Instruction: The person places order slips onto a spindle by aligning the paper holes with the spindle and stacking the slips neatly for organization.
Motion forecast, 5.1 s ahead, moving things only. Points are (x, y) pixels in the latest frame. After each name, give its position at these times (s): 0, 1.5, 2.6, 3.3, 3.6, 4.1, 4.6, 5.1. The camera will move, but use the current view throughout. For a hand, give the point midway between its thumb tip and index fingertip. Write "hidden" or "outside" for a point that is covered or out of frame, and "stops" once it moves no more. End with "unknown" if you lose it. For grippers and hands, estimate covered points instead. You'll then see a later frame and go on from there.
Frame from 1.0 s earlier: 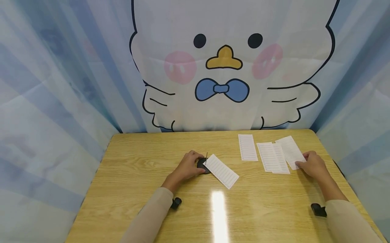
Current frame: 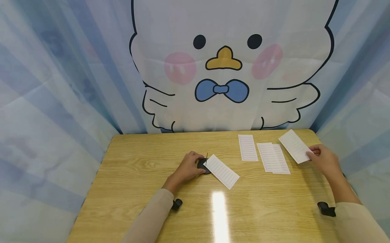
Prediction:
white lined order slip: (296, 146) (268, 134) (241, 133) (234, 139) (230, 144) (227, 150) (227, 153) (227, 154)
left hand: (207, 163) (205, 136) (223, 125) (217, 131) (214, 135) (211, 143) (210, 147) (210, 148)
right hand: (308, 149) (282, 136) (255, 133) (247, 140) (242, 144) (239, 150) (239, 152) (238, 154)

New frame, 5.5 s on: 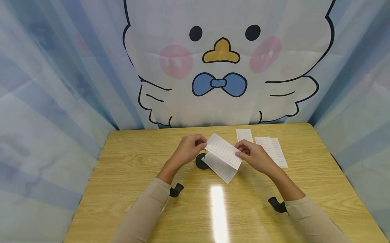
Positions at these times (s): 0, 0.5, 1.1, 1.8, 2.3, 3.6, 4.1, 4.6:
white lined order slip: (224, 151) (223, 154) (221, 161) (220, 165) stops
left hand: (209, 144) (208, 147) (207, 153) (206, 156) (206, 155) (205, 159) stops
right hand: (236, 151) (235, 155) (232, 162) (230, 165) (231, 166) (275, 152) (280, 155) (280, 156)

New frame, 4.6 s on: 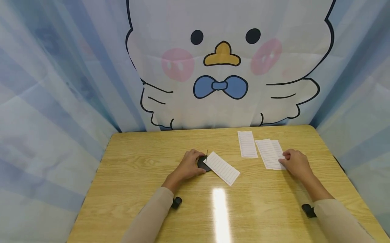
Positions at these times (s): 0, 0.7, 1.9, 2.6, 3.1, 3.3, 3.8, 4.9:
white lined order slip: (278, 155) (279, 155) (286, 142) (285, 133) (279, 131) (275, 130) (262, 130) (241, 134)
left hand: (207, 162) (207, 162) (207, 162) (206, 157) (202, 142) (204, 136) (217, 125) (221, 125)
right hand: (282, 158) (284, 156) (294, 144) (295, 134) (288, 130) (284, 129) (269, 127) (248, 131)

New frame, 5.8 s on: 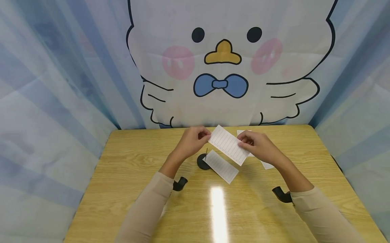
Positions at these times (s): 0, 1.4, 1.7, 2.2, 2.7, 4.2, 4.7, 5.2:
white lined order slip: (230, 145) (227, 151) (226, 152) (225, 157) (223, 162) (221, 167) stops
left hand: (212, 137) (209, 144) (209, 145) (209, 149) (208, 153) (207, 155) (207, 157) (207, 161)
right hand: (238, 142) (234, 148) (234, 149) (233, 154) (232, 159) (230, 165) (243, 157) (262, 151)

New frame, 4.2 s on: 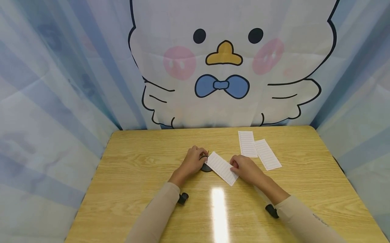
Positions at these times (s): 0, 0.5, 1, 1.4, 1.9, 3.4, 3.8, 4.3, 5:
white lined order slip: (267, 155) (267, 155) (267, 155) (267, 155) (265, 154) (266, 154) (268, 150) (271, 145) (268, 134)
left hand: (208, 155) (208, 158) (208, 161) (209, 162) (209, 162) (208, 162) (209, 162) (208, 162) (201, 143)
right hand: (231, 166) (244, 158) (263, 152) (270, 154) (272, 160) (273, 155) (275, 153) (278, 148) (277, 136)

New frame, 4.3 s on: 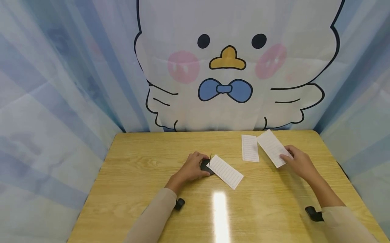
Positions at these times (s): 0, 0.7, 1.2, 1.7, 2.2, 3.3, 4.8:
white lined order slip: (275, 148) (272, 138) (263, 133) (253, 132) (247, 135) (233, 151) (233, 157)
left hand: (211, 165) (204, 146) (213, 129) (229, 122) (226, 125) (215, 143) (214, 149)
right hand: (281, 152) (280, 140) (272, 135) (262, 134) (255, 137) (242, 152) (240, 158)

